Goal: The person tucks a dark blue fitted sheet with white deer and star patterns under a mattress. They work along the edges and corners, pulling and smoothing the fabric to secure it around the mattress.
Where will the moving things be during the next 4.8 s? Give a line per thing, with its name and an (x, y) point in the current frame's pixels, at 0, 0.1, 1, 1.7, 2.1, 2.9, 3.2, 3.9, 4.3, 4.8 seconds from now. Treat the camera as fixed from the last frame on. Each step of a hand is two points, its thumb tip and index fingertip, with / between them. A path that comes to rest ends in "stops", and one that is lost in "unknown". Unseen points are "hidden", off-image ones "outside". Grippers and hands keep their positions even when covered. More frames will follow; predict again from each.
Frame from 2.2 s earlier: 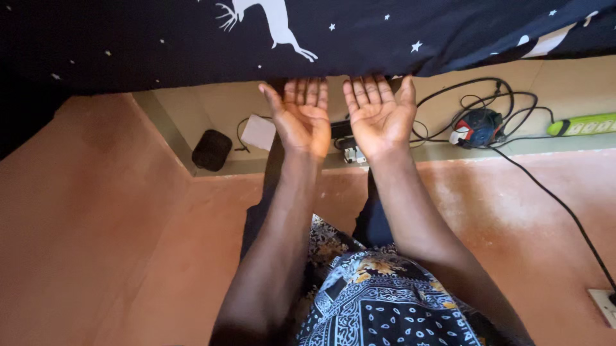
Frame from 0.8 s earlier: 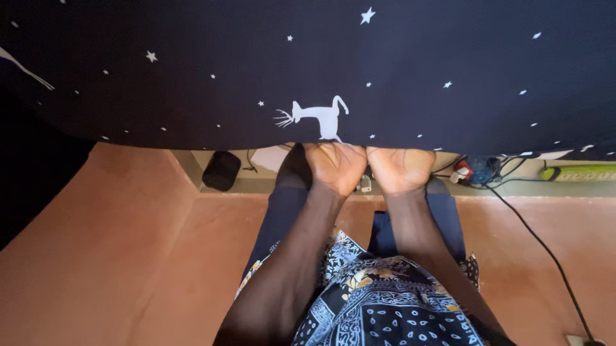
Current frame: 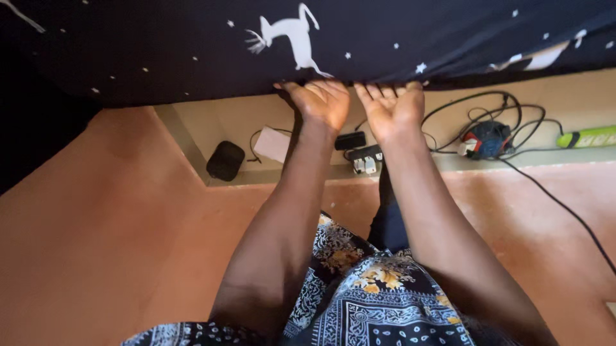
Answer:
dark blue fitted sheet with white deer and stars: (308, 43) (315, 46) (350, 52) (367, 39) (349, 37) (334, 35) (342, 12) outside (315, 5) (325, 34)
left hand: (275, 78)/(314, 51) (275, 78)/(314, 50) (386, 86)/(391, 89) (397, 88)/(402, 96) (362, 114)/(363, 102) (327, 85)/(375, 57) (336, 71)/(372, 47) (337, 56)/(364, 32) (338, 82)/(377, 66) (386, 64)/(417, 60)
right hand: (416, 77)/(393, 68) (409, 77)/(393, 67) (473, 77)/(464, 83) (472, 78)/(468, 88) (444, 91)/(415, 96) (443, 81)/(431, 78) (447, 73)/(447, 52) (443, 50)/(436, 12) (445, 52)/(427, 18) (491, 73)/(479, 74)

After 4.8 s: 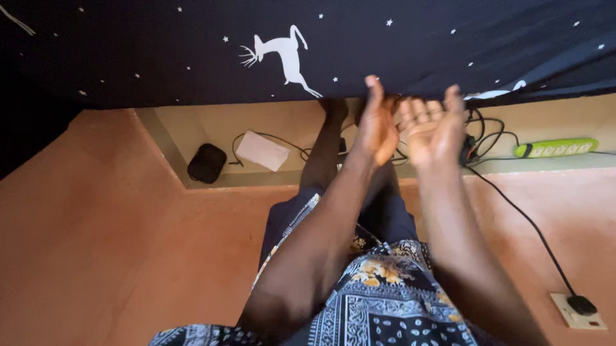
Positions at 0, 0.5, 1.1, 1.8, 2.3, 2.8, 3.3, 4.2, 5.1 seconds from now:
dark blue fitted sheet with white deer and stars: (313, 51) (333, 34) (400, 51) (362, 53) (359, 56) (376, 30) outside (379, 38) (378, 44)
left hand: (368, 82)/(394, 78) (429, 110)/(436, 103) (427, 104)/(425, 97) (374, 113)/(371, 100) (362, 103)/(393, 87) (351, 97)/(398, 77) (365, 66)/(396, 48) (353, 96)/(376, 76) (399, 103)/(429, 77)
right hand: (456, 93)/(447, 93) (515, 87)/(503, 89) (507, 103)/(506, 107) (466, 95)/(468, 86) (449, 99)/(436, 92) (449, 90)/(444, 84) (456, 78)/(454, 50) (441, 95)/(445, 95) (483, 82)/(474, 79)

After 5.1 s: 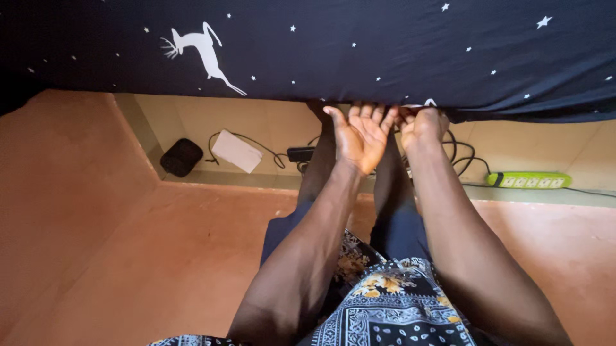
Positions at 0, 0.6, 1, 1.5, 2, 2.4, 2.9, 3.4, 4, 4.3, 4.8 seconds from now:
dark blue fitted sheet with white deer and stars: (318, 52) (340, 50) (353, 39) outside (362, 23) (377, 39) (368, 50) (357, 35) (376, 31) (444, 34) (450, 40)
left hand: (323, 108)/(364, 88) (328, 109)/(366, 93) (330, 96)/(376, 85) (346, 69)/(369, 50) (340, 78)/(369, 57) (365, 100)/(385, 95) (388, 110)/(394, 99) (393, 118)/(401, 108) (420, 119)/(419, 104) (491, 116)/(498, 119) (501, 110)/(499, 115)
right hand: (425, 100)/(418, 97) (426, 112)/(421, 101) (425, 111)/(431, 107) (427, 82)/(430, 44) (417, 93)/(417, 75) (432, 123)/(430, 109) (436, 119)/(430, 108) (493, 96)/(491, 109) (531, 123)/(523, 127) (537, 118)/(527, 129) (528, 118)/(520, 122)

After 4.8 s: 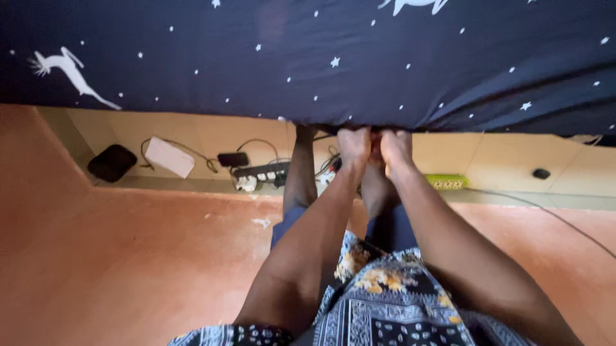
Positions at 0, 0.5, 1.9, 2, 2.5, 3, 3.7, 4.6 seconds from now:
dark blue fitted sheet with white deer and stars: (318, 63) (306, 63) (275, 29) (279, 32) (303, 60) (320, 64) (338, 64) (318, 13)
left hand: (368, 123)/(369, 126) (276, 134)/(288, 122) (283, 88)/(302, 75) (284, 88)/(302, 75) (275, 103)/(297, 83) (297, 123)/(313, 114) (284, 131)/(318, 109) (304, 90)/(331, 80)
right hand: (381, 130)/(376, 133) (354, 138)/(339, 140) (373, 87)/(359, 76) (373, 87)/(358, 77) (367, 133)/(354, 131) (397, 127)/(391, 117) (383, 134)/(380, 125) (375, 110)/(377, 78)

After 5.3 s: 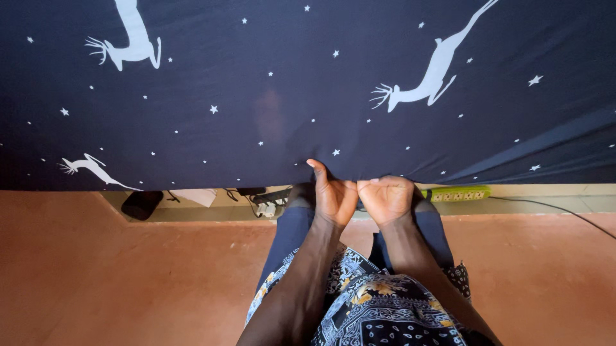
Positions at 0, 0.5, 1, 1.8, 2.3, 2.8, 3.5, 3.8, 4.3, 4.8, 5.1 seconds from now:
dark blue fitted sheet with white deer and stars: (308, 92) (309, 96) (319, 117) (359, 120) (367, 116) (374, 127) (359, 105) (358, 87) (350, 78) (347, 102) (332, 113)
left hand: (309, 161)/(335, 142) (310, 160)/(338, 141) (325, 170)/(340, 165) (375, 180)/(383, 168) (369, 183)/(394, 167) (372, 186)/(396, 173) (390, 171)/(398, 170) (396, 159)/(414, 153) (399, 151)/(407, 150) (373, 173)/(403, 162) (378, 166)/(428, 170)
right hand: (380, 179)/(380, 140) (379, 175)/(377, 139) (382, 175)/(384, 167) (429, 188)/(424, 177) (424, 181)/(424, 169) (436, 192)/(436, 187) (428, 179)/(428, 172) (429, 168)/(429, 153) (426, 158)/(411, 144) (426, 163)/(415, 150) (445, 190)/(447, 187)

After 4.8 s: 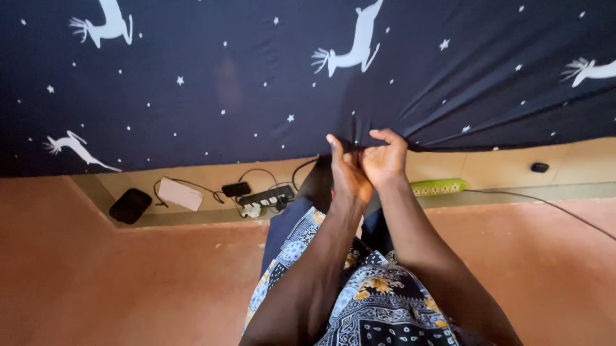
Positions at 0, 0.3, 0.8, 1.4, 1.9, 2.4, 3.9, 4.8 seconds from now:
dark blue fitted sheet with white deer and stars: (303, 79) (291, 89) (275, 100) (283, 120) (331, 107) (354, 101) (376, 58) (475, 93)
left hand: (330, 143)/(359, 134) (337, 138)/(383, 143) (298, 136)/(279, 111) (316, 97)/(277, 66) (414, 186)/(427, 160) (402, 107)/(441, 49) (411, 122)/(437, 41) (408, 129)/(437, 39)
right hand: (377, 132)/(369, 123) (396, 156)/(398, 154) (352, 124)/(359, 92) (326, 130)/(325, 79) (426, 177)/(434, 144) (446, 123)/(508, 50) (429, 112)/(478, 44) (487, 160)/(492, 150)

